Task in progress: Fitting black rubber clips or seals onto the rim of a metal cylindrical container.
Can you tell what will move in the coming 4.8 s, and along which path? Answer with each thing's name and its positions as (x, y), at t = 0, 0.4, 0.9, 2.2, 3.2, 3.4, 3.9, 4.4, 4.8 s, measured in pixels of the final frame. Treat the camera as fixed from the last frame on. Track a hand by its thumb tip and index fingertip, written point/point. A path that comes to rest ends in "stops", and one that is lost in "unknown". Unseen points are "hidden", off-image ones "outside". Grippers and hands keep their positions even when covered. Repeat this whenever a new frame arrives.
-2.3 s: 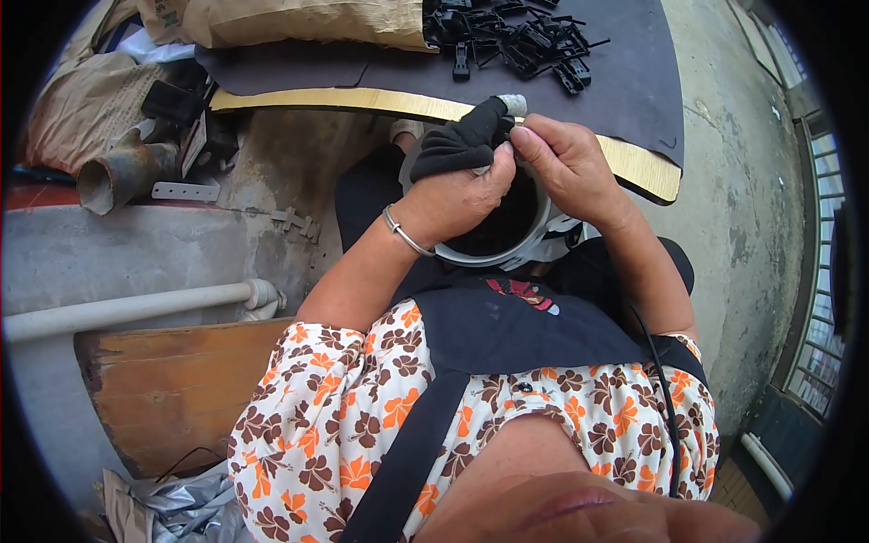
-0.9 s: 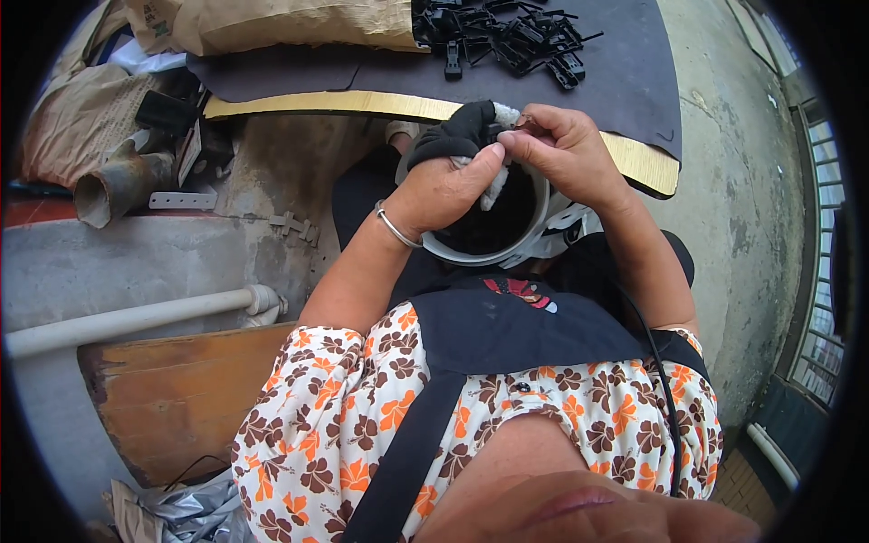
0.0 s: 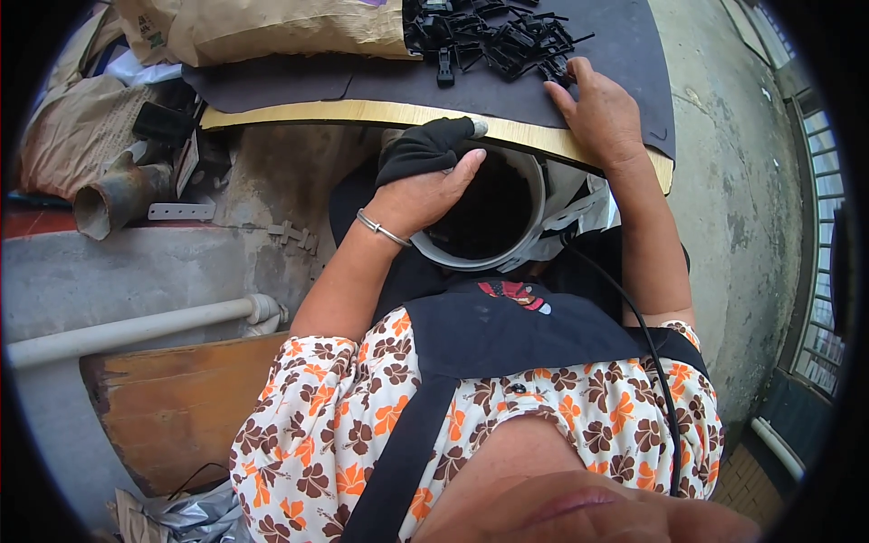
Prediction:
small metal blade: hidden hidden hidden (518, 136) (518, 92) (543, 83) (601, 65) (567, 107) (532, 150)
black plastic clip: (555, 73) (521, 150) (490, 125) (463, 124) hidden hidden hidden hidden hidden
black plastic clip: (556, 71) (556, 71) (556, 71) (556, 71) (556, 71) (559, 65) (572, 66) (511, 114) (500, 138)
left hand: (477, 154)/(474, 128) (503, 135)/(509, 90) (491, 139)/(491, 103) (471, 132)/(475, 103) (482, 153)/(483, 132) (489, 174)/(488, 153) (497, 128)/(512, 126) (481, 96)/(520, 111) (496, 129)/(515, 127)
right hand: (558, 82)/(576, 72) (528, 159)/(533, 146) (491, 183)/(497, 150) (509, 145)/(508, 133) (512, 103)/(525, 109) (564, 76)/(583, 68) (580, 74)/(591, 75) (540, 120)/(528, 103) (535, 143)/(509, 115)

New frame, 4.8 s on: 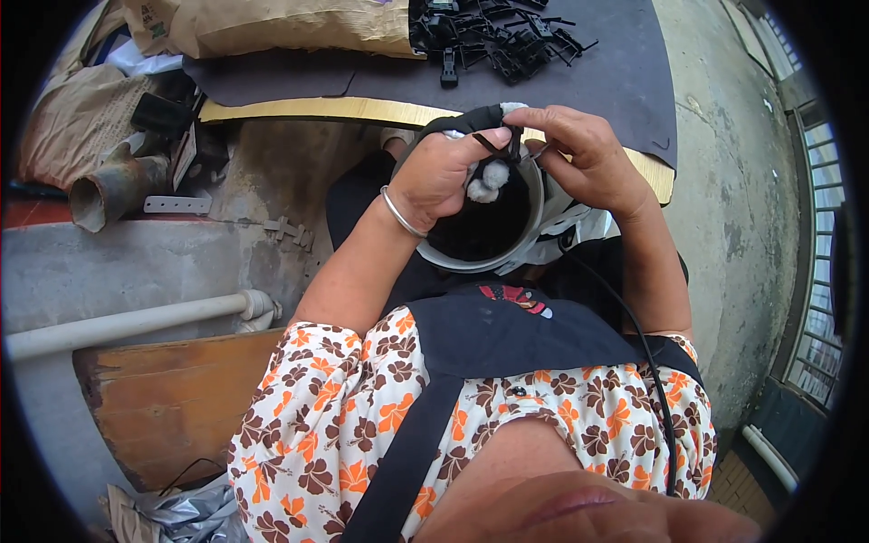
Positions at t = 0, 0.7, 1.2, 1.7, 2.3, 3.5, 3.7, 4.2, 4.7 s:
small metal blade: (536, 153) (506, 124) (499, 117) (514, 124) (514, 120) (535, 120) (561, 78) (534, 100) (506, 125)
black plastic clip: (508, 141) (495, 121) (486, 115) (477, 109) (488, 131) hidden hidden hidden hidden
black plastic clip: hidden hidden hidden hidden hidden (507, 125) (501, 133) (483, 131) (484, 121)
left hand: (500, 130)/(519, 130) (505, 139)/(507, 106) (496, 141)/(499, 102) (491, 122)/(484, 93) (492, 148)/(502, 126) (496, 144)/(492, 101) (496, 136)/(491, 118) (478, 131)/(493, 135) (484, 139)/(486, 129)
right hand: (539, 146)/(515, 118) (511, 129)/(519, 140) (496, 124)/(495, 146) (514, 125)/(508, 128) (502, 142)/(514, 146) (527, 136)/(515, 119) (545, 93)/(536, 89) (471, 180)/(466, 170) (489, 128)/(502, 130)

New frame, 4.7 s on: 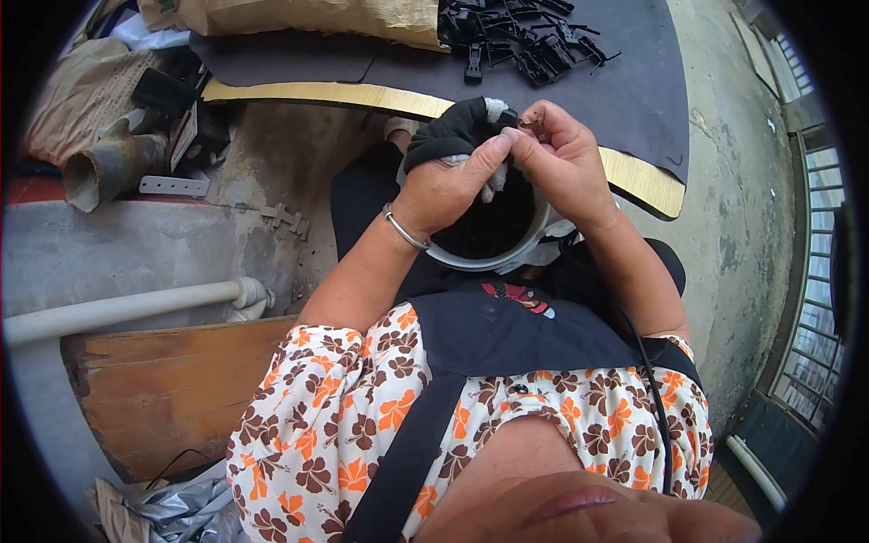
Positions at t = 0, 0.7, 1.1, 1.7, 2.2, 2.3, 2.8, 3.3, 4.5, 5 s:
small metal blade: (527, 128) (515, 119) (527, 144) (509, 129) hidden hidden hidden (515, 116) (522, 108) (498, 116)
black plastic clip: (506, 121) (493, 113) (470, 104) (487, 126) hidden hidden hidden hidden hidden hidden
black plastic clip: (532, 68) (532, 68) (532, 68) (532, 68) (532, 68) (536, 68) (517, 118) (504, 119) (480, 116) (473, 111)
left hand: (505, 139)/(507, 130) (508, 134)/(499, 115) (471, 113)/(475, 95) (498, 146)/(500, 131) (487, 140)/(488, 113) (490, 133)/(490, 104) (515, 144)/(518, 103) (508, 137)/(513, 107) (490, 135)/(483, 104) (490, 135)/(495, 104)
right hand: (511, 129)/(522, 132) (522, 124)/(522, 133) (523, 151)/(520, 144) (510, 138)/(519, 149) (534, 84)/(545, 72) (538, 79)/(551, 62) (524, 126)/(526, 98) (516, 121)/(527, 127) (521, 115)/(525, 141) (492, 124)/(493, 147)

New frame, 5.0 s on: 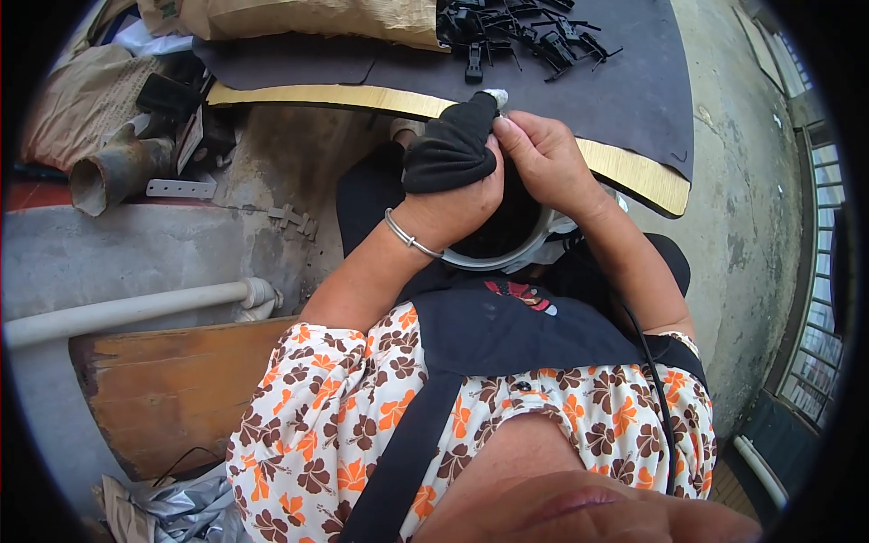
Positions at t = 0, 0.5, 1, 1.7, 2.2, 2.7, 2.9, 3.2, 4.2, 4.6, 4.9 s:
small metal blade: (500, 114) (516, 137) (519, 118) hidden hidden hidden hidden hidden hidden (498, 114) (500, 112)
black plastic clip: (472, 110) (463, 104) (484, 125) (481, 127) hidden hidden hidden hidden hidden hidden hidden
black plastic clip: (474, 64) (474, 64) (474, 64) (474, 64) (474, 64) (474, 64) (474, 64) (471, 58) (465, 103) (483, 117) (486, 121)
left hand: (492, 134)/(496, 102) (484, 118)/(484, 84) (500, 144)/(508, 128) (486, 141)/(490, 117) (504, 133)/(506, 118) (485, 137)/(494, 92) (482, 133)/(502, 90) (492, 75)/(462, 34) (494, 119)/(476, 72) (495, 140)/(499, 98) (496, 136)/(504, 99)
right hand: (494, 123)/(496, 146) (514, 146)/(510, 139) (513, 131)/(523, 143) (499, 123)/(512, 135) (566, 64)/(578, 55) (552, 58)/(564, 44) (544, 61)/(558, 49) (551, 66)/(567, 58) (493, 128)/(517, 127) (499, 117)/(510, 133) (497, 122)/(508, 138)

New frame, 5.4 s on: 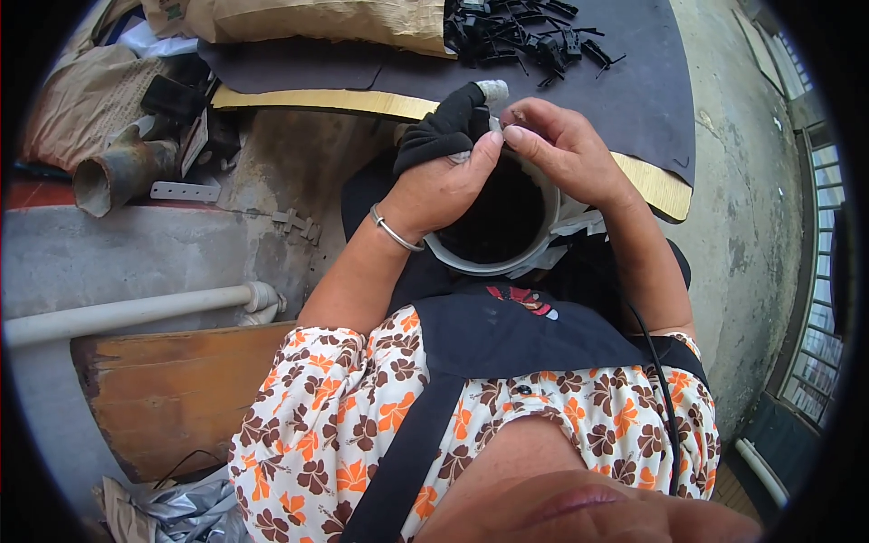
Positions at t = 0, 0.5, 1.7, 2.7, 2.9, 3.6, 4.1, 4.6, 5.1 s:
small metal blade: (509, 122) (512, 125) hidden (551, 93) (549, 100) (543, 125) (503, 132) (513, 131) (523, 129)
black plastic clip: hidden hidden (557, 56) (531, 90) (489, 105) (488, 125) (487, 141) (474, 135) (486, 140)
left hand: (498, 140)/(496, 100) (493, 138)/(503, 111) (509, 120)/(501, 94) (536, 111)/(530, 83) (492, 116)/(489, 96) (520, 148)/(534, 119) (497, 152)/(504, 117) (488, 150)/(486, 111) (487, 150)/(502, 125)
right hand: (506, 132)/(501, 139) (508, 135)/(509, 137) (552, 67)/(570, 56) (533, 108)/(533, 111) (514, 153)/(514, 138) (521, 129)/(539, 133) (500, 143)/(510, 153) (507, 138)/(509, 148) (507, 150)/(504, 134)

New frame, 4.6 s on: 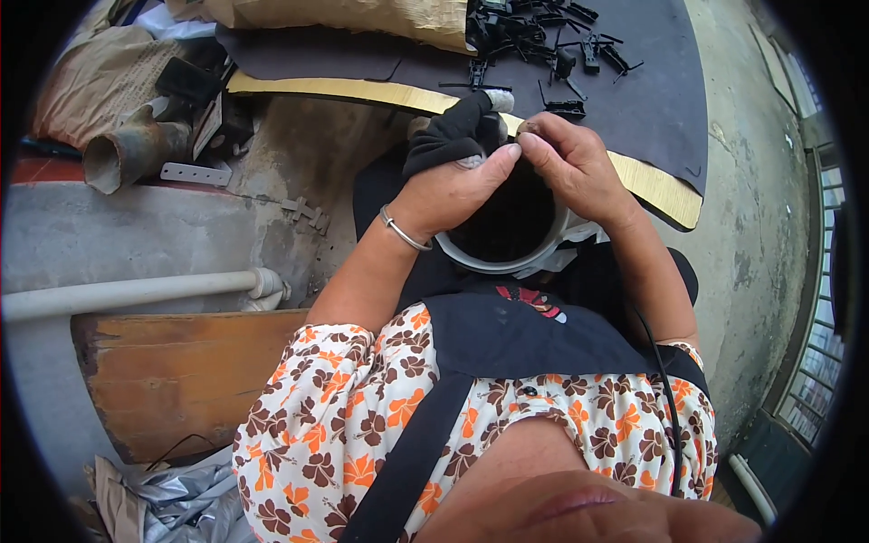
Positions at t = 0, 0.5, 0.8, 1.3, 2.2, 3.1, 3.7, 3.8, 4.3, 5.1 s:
small metal blade: (529, 130) (539, 129) (525, 133) (534, 136) hidden (529, 126) (548, 122) (541, 141) hidden hidden
black plastic clip: (490, 132) (503, 137) (501, 138) (506, 142) hidden hidden hidden hidden hidden hidden
black plastic clip: (565, 107) (565, 107) (565, 107) (565, 107) (555, 117) (521, 124) (508, 106) (503, 102) (519, 134) (497, 147)
left hand: (504, 148)/(504, 109) (503, 147)/(519, 124) (505, 149)/(522, 136) (511, 157)/(526, 140) (527, 138)/(526, 108) (526, 142)/(529, 115) (521, 121)/(519, 91) (511, 116)/(513, 86) (533, 160)/(543, 129) (514, 163)/(495, 148)
right hand: (523, 137)/(525, 147) (523, 149)/(521, 132) (523, 146)/(535, 150) (517, 153)/(533, 163) (567, 128)/(569, 105) (534, 133)/(542, 144) (537, 124)/(536, 126) (538, 152)/(537, 147) (531, 136)/(544, 147) (521, 145)/(538, 157)

